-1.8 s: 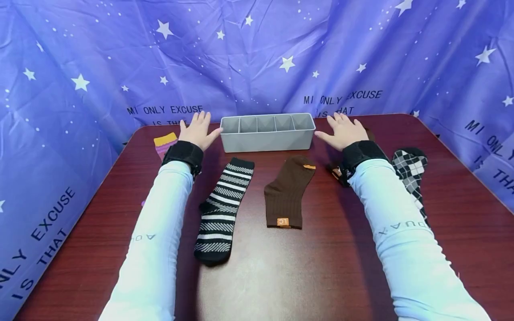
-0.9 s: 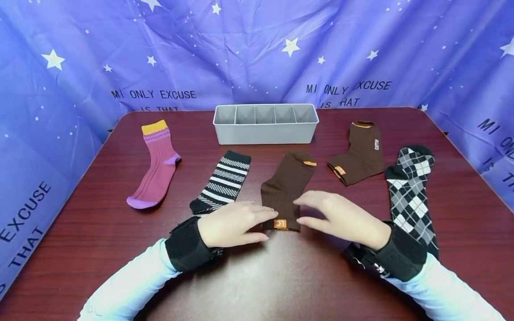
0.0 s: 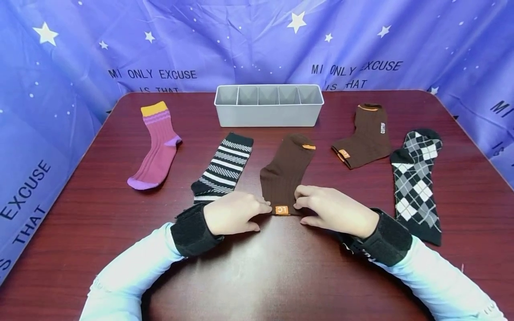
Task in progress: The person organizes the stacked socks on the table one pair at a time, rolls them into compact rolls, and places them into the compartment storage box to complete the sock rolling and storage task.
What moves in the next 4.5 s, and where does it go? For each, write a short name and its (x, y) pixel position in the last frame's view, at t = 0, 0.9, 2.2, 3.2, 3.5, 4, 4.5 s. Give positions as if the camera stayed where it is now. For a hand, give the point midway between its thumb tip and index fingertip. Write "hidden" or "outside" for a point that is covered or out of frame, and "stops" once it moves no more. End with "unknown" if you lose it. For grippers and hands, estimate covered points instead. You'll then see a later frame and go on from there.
left hand: (272, 221) (271, 217) (272, 203) (276, 215) (276, 208) (278, 211) (280, 213)
right hand: (307, 219) (310, 215) (303, 202) (301, 217) (304, 214) (301, 208) (302, 207)

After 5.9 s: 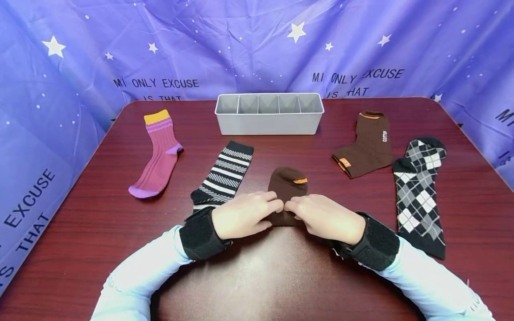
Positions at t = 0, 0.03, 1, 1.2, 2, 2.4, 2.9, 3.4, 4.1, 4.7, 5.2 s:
brown socks with orange label: (287, 194) (287, 195) (281, 197) (280, 198) (281, 204) (282, 210) (278, 220) (280, 220) (278, 226) (269, 230) (270, 232)
left hand: (279, 219) (279, 220) (288, 223) (286, 224) (285, 220) (280, 219) (277, 212) (280, 214) (282, 222) (277, 224) (280, 227)
right hand: (305, 218) (305, 218) (302, 220) (304, 218) (299, 220) (304, 224) (297, 225) (297, 221) (300, 227) (303, 198) (329, 104)

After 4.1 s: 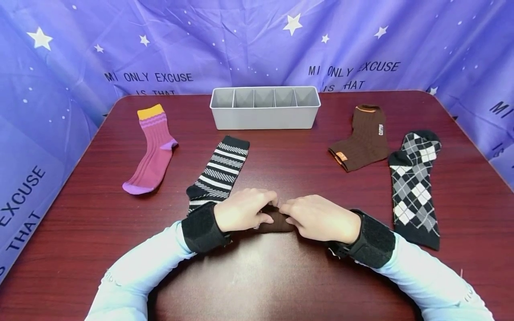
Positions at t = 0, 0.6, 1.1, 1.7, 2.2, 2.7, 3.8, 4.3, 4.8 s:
brown socks with orange label: (275, 221) (266, 226) (267, 227) (254, 179) (223, 93) (230, 107) hidden (227, 108) (227, 108)
left hand: (279, 217) (274, 219) (277, 223) (260, 172) (226, 86) (229, 105) (236, 106) (239, 131) (231, 226)
right hand: (297, 221) (299, 193) (326, 98) (328, 96) (330, 99) (329, 100) (328, 99) (328, 96) (240, 148)

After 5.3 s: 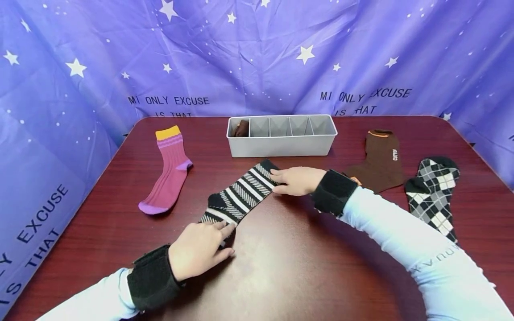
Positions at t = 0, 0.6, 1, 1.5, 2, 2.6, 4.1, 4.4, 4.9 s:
black and white striped socks: (231, 205) (271, 204) (291, 215) (293, 219) (293, 220) (293, 217) (293, 209) stops
left hand: (240, 238) (259, 201) (290, 200) unknown
right hand: (277, 184) (313, 277) (303, 310) (297, 310) (297, 281) (322, 285) (320, 258) (316, 269) (319, 264)

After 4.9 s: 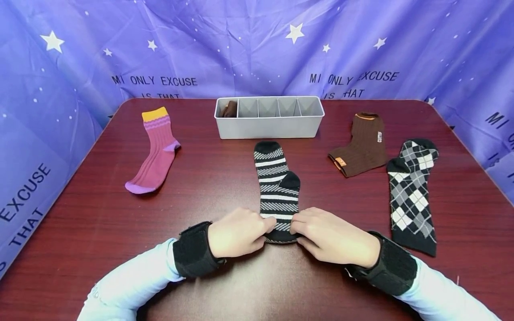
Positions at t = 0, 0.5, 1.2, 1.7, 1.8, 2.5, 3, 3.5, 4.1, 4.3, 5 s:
black and white striped socks: (278, 192) (278, 190) (277, 195) (277, 194) (277, 194) (275, 202) stops
left hand: (270, 237) (274, 227) (271, 228) (275, 238) (274, 234) (276, 231) (278, 238) (277, 236) (275, 228) (274, 228) (279, 224)
right hand: (303, 240) (301, 228) (302, 227) (303, 239) (304, 237) (300, 236) (300, 242) (300, 238) (294, 236) (296, 233) (294, 229)

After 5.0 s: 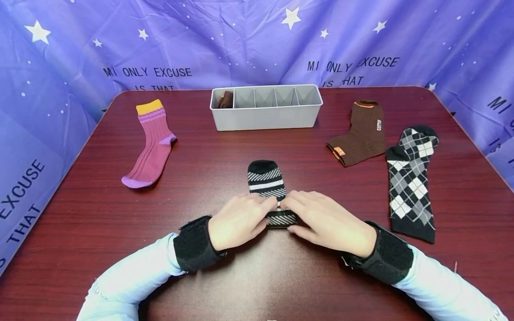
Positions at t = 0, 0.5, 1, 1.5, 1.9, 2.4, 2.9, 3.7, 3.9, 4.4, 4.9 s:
black and white striped socks: (270, 194) (271, 196) (270, 193) (270, 194) (270, 199) (266, 197) (270, 207) (271, 218) (271, 221) (268, 224) (268, 224)
left hand: (277, 216) (275, 224) (272, 213) (272, 219) (269, 213) (271, 214) (273, 213) (269, 224) (267, 222) (268, 214) (268, 218)
right hand: (293, 221) (295, 225) (292, 216) (293, 223) (286, 221) (291, 219) (285, 220) (289, 224) (290, 222) (288, 219) (291, 208)

